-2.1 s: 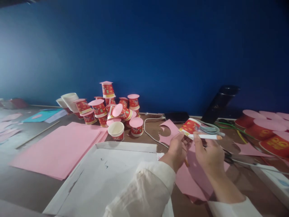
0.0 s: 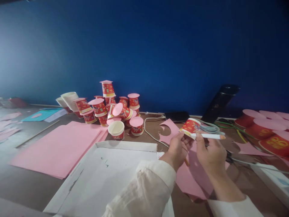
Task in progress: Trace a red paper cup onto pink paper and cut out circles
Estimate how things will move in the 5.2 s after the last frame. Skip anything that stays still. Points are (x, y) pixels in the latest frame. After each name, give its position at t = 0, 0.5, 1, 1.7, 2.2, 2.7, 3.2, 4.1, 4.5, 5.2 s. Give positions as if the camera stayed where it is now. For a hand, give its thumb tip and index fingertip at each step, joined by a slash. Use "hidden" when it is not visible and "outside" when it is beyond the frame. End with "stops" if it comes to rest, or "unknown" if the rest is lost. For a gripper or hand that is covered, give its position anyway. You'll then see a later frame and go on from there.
red patterned paper cup: (191, 127) (190, 127) (191, 127) (191, 125) (204, 131) (204, 131) (189, 124) (186, 125) stops
white marker with orange end: (208, 136) (210, 136) (208, 136) (213, 138) (219, 142) (220, 141) (215, 137) (204, 137) stops
left hand: (183, 131)/(188, 130) (183, 130)/(188, 129) (183, 130)/(188, 129) (181, 129)/(185, 129) (196, 135)/(200, 136) (203, 137)/(201, 140) (192, 131)/(191, 135) (190, 130)/(188, 134) stops
right hand: (198, 134)/(198, 132) (199, 134)/(199, 133) (198, 134)/(198, 133) (206, 129)/(205, 131) (207, 127)/(206, 131) (207, 127)/(206, 132) (207, 132)/(202, 130) (196, 134)/(192, 132) stops

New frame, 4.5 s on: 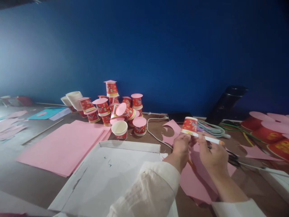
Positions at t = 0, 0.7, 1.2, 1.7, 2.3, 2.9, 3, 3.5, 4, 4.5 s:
left hand: (194, 132)/(193, 135) (195, 132)/(193, 135) (196, 132)/(194, 135) (196, 133)/(194, 137) (196, 132)/(195, 136) (199, 133)/(195, 141) (200, 133)/(195, 141) (200, 135)/(197, 141) (198, 135)/(198, 140) (198, 133)/(195, 140)

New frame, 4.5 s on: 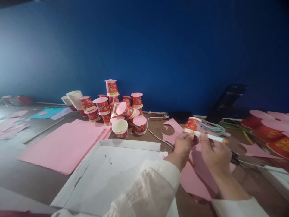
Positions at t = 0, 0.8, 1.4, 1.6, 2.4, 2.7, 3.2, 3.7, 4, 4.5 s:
left hand: (198, 131)/(195, 139) (195, 130)/(193, 134) (196, 130)/(194, 134) (196, 130)/(194, 134) (196, 130)/(194, 134) (195, 129)/(193, 133) stops

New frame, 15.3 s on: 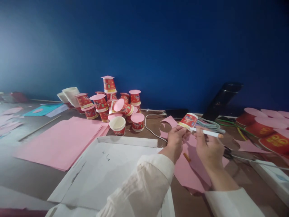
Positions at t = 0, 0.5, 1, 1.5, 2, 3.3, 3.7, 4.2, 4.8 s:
red patterned paper cup: (188, 122) (189, 121) (189, 122) (188, 121) (190, 122) (190, 122) (194, 123) (189, 122) (188, 122)
left hand: (189, 126)/(184, 128) (190, 126)/(185, 128) (189, 126)/(185, 128) (188, 126)/(184, 127) (191, 126)/(187, 129) (193, 128)/(187, 131) (195, 131)/(189, 132) (191, 126)/(186, 129) (190, 126)/(184, 128)

